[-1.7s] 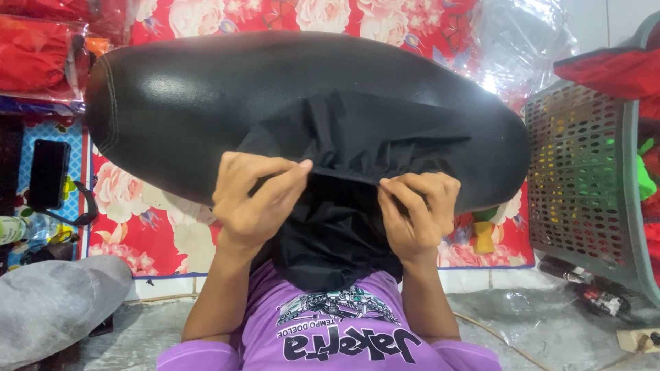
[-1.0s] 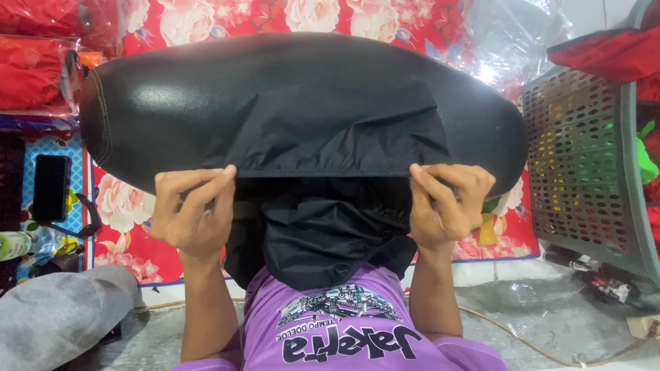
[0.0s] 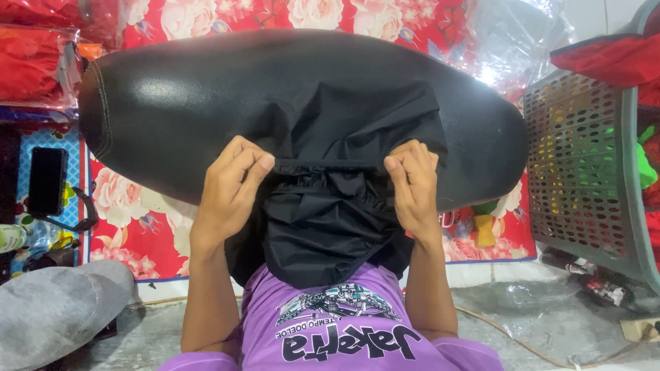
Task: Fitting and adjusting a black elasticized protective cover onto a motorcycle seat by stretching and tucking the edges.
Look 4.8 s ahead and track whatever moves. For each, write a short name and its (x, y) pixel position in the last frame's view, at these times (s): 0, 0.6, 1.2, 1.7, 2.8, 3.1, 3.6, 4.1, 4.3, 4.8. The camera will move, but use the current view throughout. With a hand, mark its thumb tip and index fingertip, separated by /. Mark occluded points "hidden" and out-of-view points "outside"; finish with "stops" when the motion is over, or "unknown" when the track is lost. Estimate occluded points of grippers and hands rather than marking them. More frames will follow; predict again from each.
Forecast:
black elasticized seat cover: (332, 180) (330, 181) (332, 179) (331, 178) (323, 172) (318, 176) (314, 176) (307, 183) (307, 186) (307, 190)
left hand: (270, 154)/(270, 178) (265, 154)/(264, 181) (263, 166)/(267, 179) (349, 177)/(353, 181) (250, 151)/(254, 165) (257, 146)/(263, 158) (310, 151)/(326, 145) (310, 152)/(309, 180) (284, 143)/(294, 189) (296, 149)/(312, 183)
right hand: (388, 152)/(386, 175) (396, 152)/(386, 173) (388, 170)/(385, 177) (381, 173)/(375, 183) (442, 156)/(441, 166) (427, 155)/(425, 165) (396, 158)/(390, 150) (381, 172)/(380, 170) (388, 175)/(384, 179) (385, 171)/(375, 184)

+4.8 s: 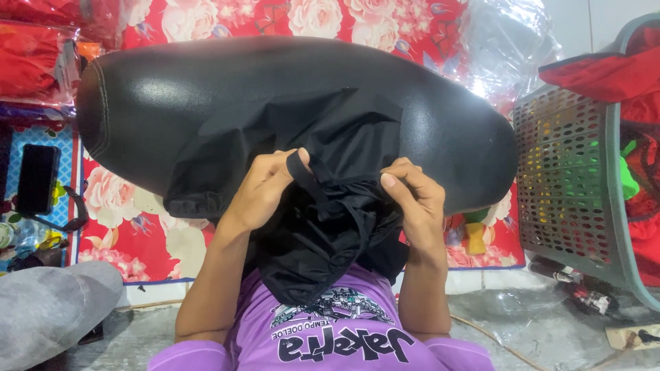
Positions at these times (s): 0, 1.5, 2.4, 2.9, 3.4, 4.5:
black elasticized seat cover: (309, 191) (304, 181) (297, 182) (312, 178) (315, 181) (318, 182)
left hand: (300, 151)/(314, 184) (321, 168)/(320, 183) (292, 161)/(288, 176) (289, 168)/(288, 174) (297, 156)/(295, 169) (280, 156)/(283, 173)
right hand: (386, 174)/(376, 186) (399, 176)/(395, 184) (399, 174)/(395, 180) (473, 190)/(463, 197) (394, 188)/(417, 197) (425, 158)/(420, 170)

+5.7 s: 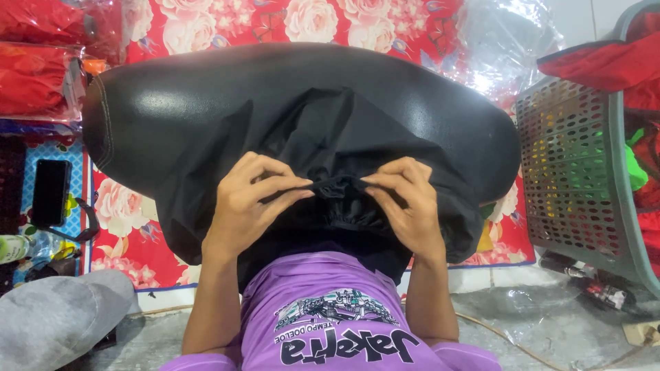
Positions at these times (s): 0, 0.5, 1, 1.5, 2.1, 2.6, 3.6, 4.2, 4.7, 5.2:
black elasticized seat cover: (320, 185) (317, 189) (313, 187) (318, 181) (313, 189) (309, 190) (298, 197) (302, 196) stops
left hand: (307, 186)/(307, 183) (308, 190)/(321, 185) (269, 159)/(302, 162) (347, 179)/(349, 191) (289, 171)/(293, 189) (251, 163)/(255, 176) (280, 169)/(281, 192) (313, 211)/(307, 207) (301, 191)/(320, 208) (335, 202)/(335, 203)
right hand: (368, 184)/(364, 180) (395, 188)/(379, 209) (378, 180)/(363, 199) (377, 179)/(370, 200) (420, 172)/(419, 180) (428, 174)/(427, 186) (411, 176)/(404, 201) (362, 222)/(368, 212) (409, 196)/(400, 236) (379, 191)/(371, 232)

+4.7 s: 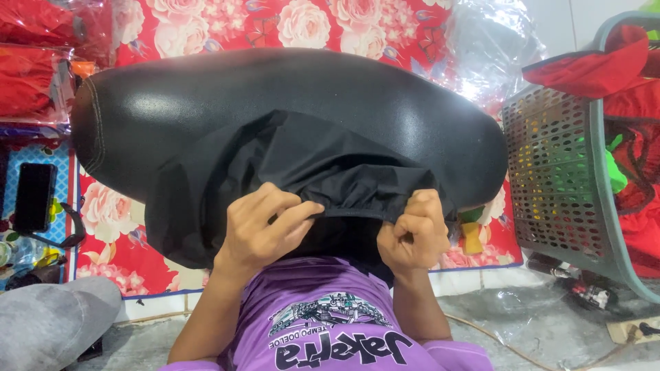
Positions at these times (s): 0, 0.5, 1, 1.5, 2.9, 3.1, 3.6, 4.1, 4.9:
left hand: (299, 191)/(318, 207) (332, 202)/(333, 202) (310, 176)/(308, 196) (262, 159)/(262, 173) (293, 164)/(290, 190) (290, 164)/(289, 188) (308, 186)/(310, 193) (314, 187)/(303, 178) (341, 186)/(369, 189)
right hand: (406, 196)/(397, 235) (376, 191)/(368, 231) (370, 197)/(366, 210) (421, 175)/(419, 189) (404, 168)/(399, 195) (403, 169)/(401, 195) (364, 199)/(377, 195) (400, 194)/(386, 230) (363, 202)/(373, 207)

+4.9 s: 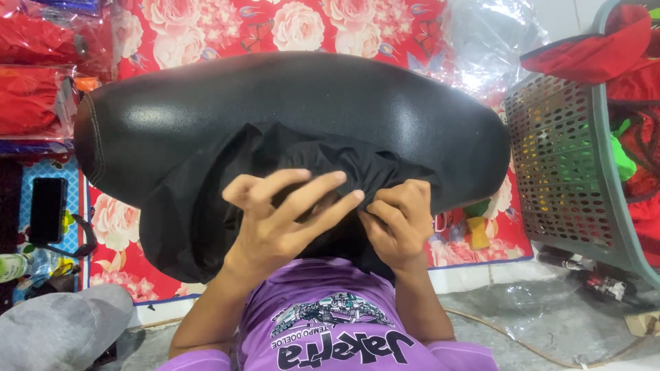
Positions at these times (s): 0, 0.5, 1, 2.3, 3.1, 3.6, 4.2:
left hand: (332, 188)/(359, 190) (288, 159)/(294, 172) (282, 183)/(294, 192) (270, 172)/(275, 194) (255, 166)/(281, 165) (315, 175)/(321, 188) (267, 171)/(264, 189)
right hand: (358, 203)/(368, 208) (392, 187)/(393, 194) (387, 185)/(384, 191) (383, 182)/(376, 198) (373, 185)/(376, 194) (363, 194)/(362, 205) (428, 166)/(424, 171)

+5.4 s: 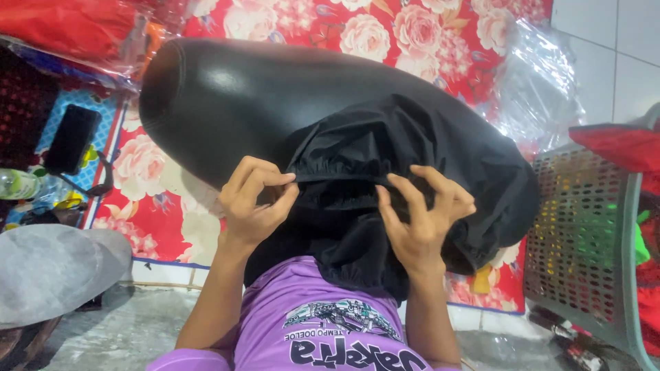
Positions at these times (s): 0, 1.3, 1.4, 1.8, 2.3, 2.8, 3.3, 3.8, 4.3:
black elasticized seat cover: (376, 191) (402, 199) (405, 200) (406, 202) (401, 195) stops
left hand: (289, 170)/(293, 180) (352, 179)/(350, 193) (351, 176)/(345, 193) (320, 160)/(316, 178) (288, 152)/(286, 152) (375, 168)/(382, 172) (362, 157)/(362, 157) (339, 151)/(338, 150) (349, 160)/(352, 158)
right hand: (383, 181)/(388, 175) (409, 191)/(403, 191) (413, 190)/(405, 192) (446, 182)/(433, 189) (429, 185)/(429, 189) (433, 190)/(432, 192) (479, 192)/(475, 193) (486, 202)/(491, 198) (458, 193)/(461, 177)

